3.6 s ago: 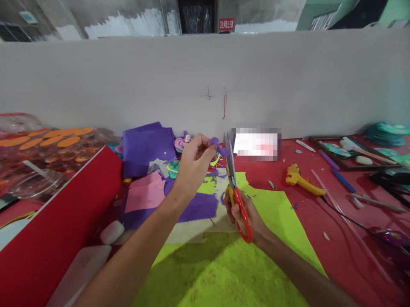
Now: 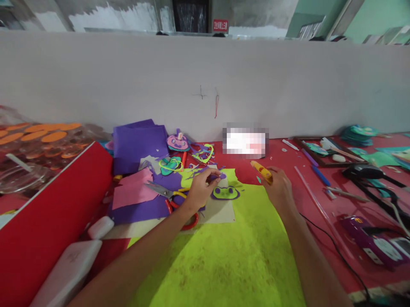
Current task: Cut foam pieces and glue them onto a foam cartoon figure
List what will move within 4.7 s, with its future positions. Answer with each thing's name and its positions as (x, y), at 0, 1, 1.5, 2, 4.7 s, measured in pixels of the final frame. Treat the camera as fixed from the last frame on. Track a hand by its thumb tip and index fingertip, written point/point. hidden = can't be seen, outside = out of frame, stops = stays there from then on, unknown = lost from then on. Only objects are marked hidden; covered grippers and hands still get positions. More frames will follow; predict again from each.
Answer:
yellow hot glue gun: hidden (252, 181) (250, 187) stops

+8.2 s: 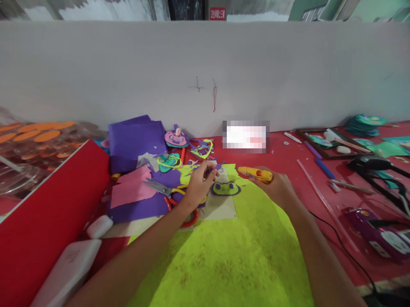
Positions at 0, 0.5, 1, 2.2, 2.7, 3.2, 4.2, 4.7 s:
yellow hot glue gun: (258, 174) (282, 170) (288, 175) stops
small purple foam cutout: (216, 169) (220, 172) (230, 181) (228, 183) (229, 186) (228, 187) (226, 187) hidden
left hand: (217, 171)/(215, 172) (219, 172)/(220, 174) (226, 180)/(226, 181) (223, 180)/(226, 181) (219, 187)/(227, 185) (220, 187)/(226, 186) (220, 180)/(222, 180) (222, 188)/(223, 181)
right hand: (250, 178)/(253, 173) (288, 175)/(290, 167) (234, 177)/(234, 182) (233, 183)/(238, 189) (234, 187)/(237, 192) (234, 188)/(236, 193) (233, 188)/(238, 192) (231, 189)/(236, 192)

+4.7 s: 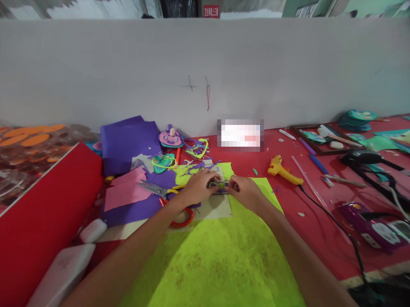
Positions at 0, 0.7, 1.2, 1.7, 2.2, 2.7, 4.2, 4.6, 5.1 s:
green and purple foam cartoon figure: (222, 187) (221, 186) (224, 185) (225, 171) stops
left hand: (218, 187)/(219, 180) (220, 190)/(221, 181) (220, 194)/(218, 184) (222, 173)/(218, 172) (220, 173)/(217, 177) (221, 174)/(219, 175) (221, 178)/(219, 166) stops
right hand: (227, 188)/(232, 191) (229, 185)/(232, 188) (225, 191)/(228, 180) (228, 178)/(232, 177) (226, 177)/(231, 179) (227, 176)/(231, 179) (224, 180)/(226, 177) stops

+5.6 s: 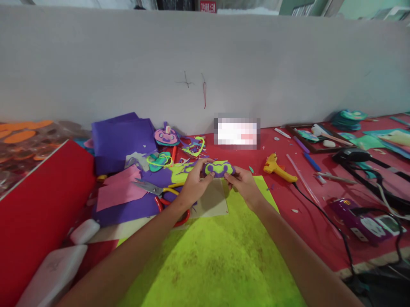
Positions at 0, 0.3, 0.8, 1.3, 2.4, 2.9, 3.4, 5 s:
scissors with red and yellow handles: (160, 193) (160, 193) (160, 193) (160, 193) (160, 193) (160, 193) (160, 193) (175, 197)
green and purple foam cartoon figure: (219, 170) (222, 167) (220, 170) (224, 169) (223, 190) (222, 190) (220, 191) (212, 191)
left hand: (213, 173)/(213, 161) (210, 169)/(210, 156) (216, 173)/(211, 156) (209, 167)/(209, 162) (224, 191)/(228, 179) (225, 189)/(226, 184) (217, 187)/(226, 189) (181, 183)/(187, 189)
right hand: (223, 174)/(228, 179) (228, 169)/(229, 176) (223, 174)/(227, 176) (233, 167)/(231, 169) (230, 171)/(225, 174) (233, 170)/(228, 172) (235, 169)/(231, 170) (219, 182)/(216, 186)

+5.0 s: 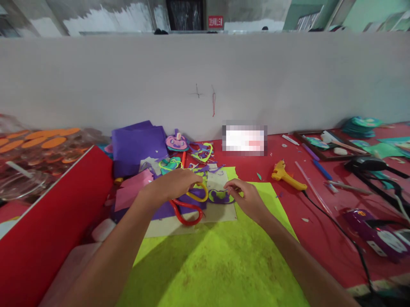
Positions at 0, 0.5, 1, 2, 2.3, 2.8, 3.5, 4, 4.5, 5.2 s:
scissors with red and yellow handles: (186, 200) (205, 207) (220, 214) (239, 176) (238, 174) (237, 176) (232, 181) (248, 176) (248, 181) (248, 185)
ragged lime green foam scrap: (195, 177) (195, 177) (195, 177) (204, 177) (189, 175) (205, 176) stops
left hand: (191, 187)/(197, 193) (215, 204)/(226, 208) (238, 198)/(248, 196) (206, 172)/(208, 165) (217, 183)/(222, 180) (206, 171)/(208, 164) (212, 177)/(211, 164) stops
right hand: (228, 187)/(225, 191) (215, 213)/(222, 219) (216, 231)/(216, 228) (248, 177)/(234, 189) (246, 175)/(234, 189) (244, 175)/(234, 190) (226, 194)/(236, 190) (244, 183)/(254, 176) (247, 191)/(257, 183) (253, 192)/(256, 186)

